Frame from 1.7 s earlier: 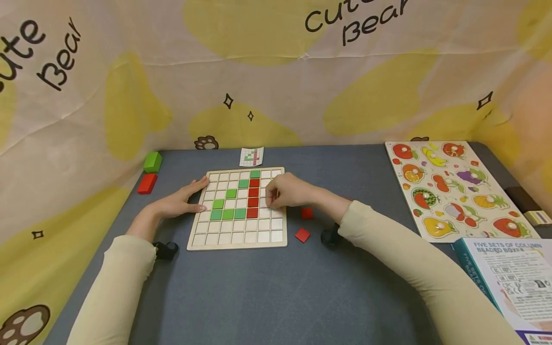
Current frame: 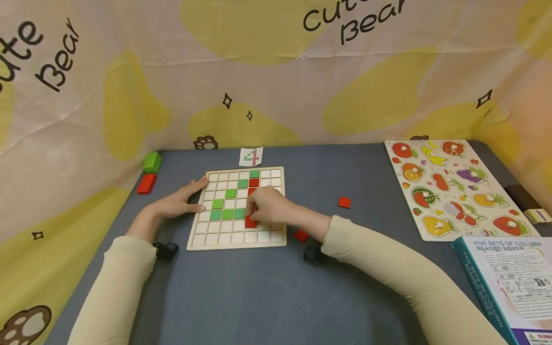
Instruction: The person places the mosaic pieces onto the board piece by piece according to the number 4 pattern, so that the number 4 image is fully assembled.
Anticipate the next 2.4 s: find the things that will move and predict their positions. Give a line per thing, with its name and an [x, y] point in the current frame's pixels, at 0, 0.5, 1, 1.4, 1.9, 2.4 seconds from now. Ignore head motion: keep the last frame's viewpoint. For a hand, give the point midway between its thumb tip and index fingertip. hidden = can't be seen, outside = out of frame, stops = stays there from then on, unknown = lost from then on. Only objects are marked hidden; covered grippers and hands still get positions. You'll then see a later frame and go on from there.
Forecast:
red square mosaic tile: [302, 235] [302, 235] [300, 235] [300, 232] [255, 228] [249, 238]
right hand: [248, 217] [258, 222] [294, 233] [297, 236] [254, 224] [247, 235]

